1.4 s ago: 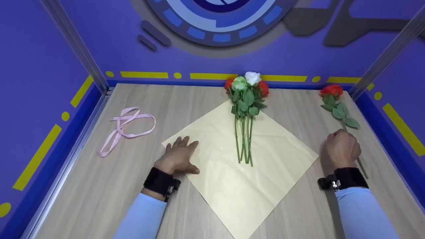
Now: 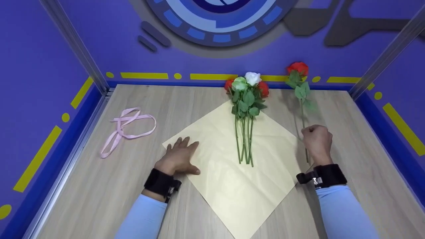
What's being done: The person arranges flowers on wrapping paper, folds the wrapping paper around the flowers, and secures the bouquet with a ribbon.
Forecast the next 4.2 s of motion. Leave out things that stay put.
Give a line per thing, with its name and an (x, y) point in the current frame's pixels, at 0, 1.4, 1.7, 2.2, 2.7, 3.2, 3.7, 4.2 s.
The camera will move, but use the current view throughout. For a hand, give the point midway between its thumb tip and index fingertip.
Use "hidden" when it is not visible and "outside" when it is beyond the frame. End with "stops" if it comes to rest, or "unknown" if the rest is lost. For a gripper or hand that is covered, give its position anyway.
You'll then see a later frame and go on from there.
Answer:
red rose with leafy stem: (302, 97) (261, 107) (259, 107) (259, 109) (258, 109) (259, 109) stops
right hand: (306, 135) (256, 140) (254, 140) (251, 142) (248, 141) (252, 141) (256, 145) (275, 159)

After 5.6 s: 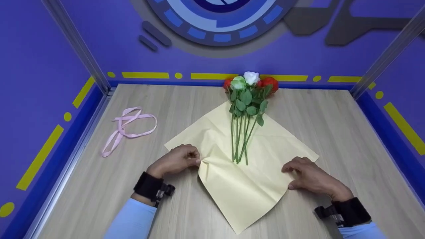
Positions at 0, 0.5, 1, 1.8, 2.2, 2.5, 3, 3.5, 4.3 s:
cream and green wrapping paper: (241, 160) (242, 159) (242, 158) (242, 155) (243, 154) (243, 147) (242, 142) stops
left hand: (201, 165) (199, 173) (200, 169) (198, 159) (192, 166) (196, 161) (197, 155) (197, 158) (202, 158)
right hand: (286, 182) (289, 175) (292, 173) (293, 175) (293, 174) (294, 168) (293, 162) stops

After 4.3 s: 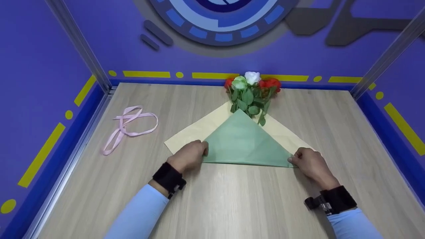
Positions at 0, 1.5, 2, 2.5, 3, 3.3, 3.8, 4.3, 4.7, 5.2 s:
left hand: (203, 157) (226, 162) (225, 161) (225, 163) (225, 162) (225, 161) (237, 165) (233, 178) (205, 175) (179, 167)
right hand: (294, 162) (237, 171) (245, 177) (276, 175) (293, 165) (256, 164) (253, 165) stops

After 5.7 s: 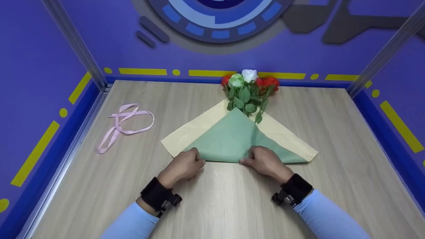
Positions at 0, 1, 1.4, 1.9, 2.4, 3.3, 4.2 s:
cream and green wrapping paper: (240, 139) (240, 139) (240, 138) (240, 139) (241, 138) (242, 136) (255, 136)
left hand: (204, 165) (177, 144) (177, 140) (185, 145) (194, 146) (216, 146) (221, 138)
right hand: (249, 163) (248, 162) (248, 162) (248, 159) (248, 159) (248, 159) (237, 154)

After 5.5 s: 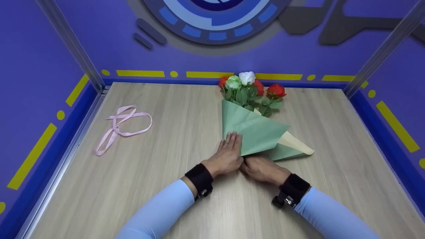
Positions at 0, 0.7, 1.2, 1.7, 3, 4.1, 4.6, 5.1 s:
left hand: (242, 147) (240, 148) (243, 142) (244, 143) (243, 146) (238, 147) (236, 147) (233, 145)
right hand: (240, 156) (238, 156) (243, 159) (245, 165) (244, 167) (237, 165) (237, 167) (236, 168)

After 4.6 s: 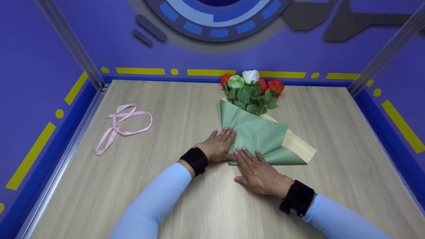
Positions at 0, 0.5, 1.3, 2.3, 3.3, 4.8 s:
left hand: (238, 147) (235, 145) (232, 141) (226, 122) (226, 119) (239, 147)

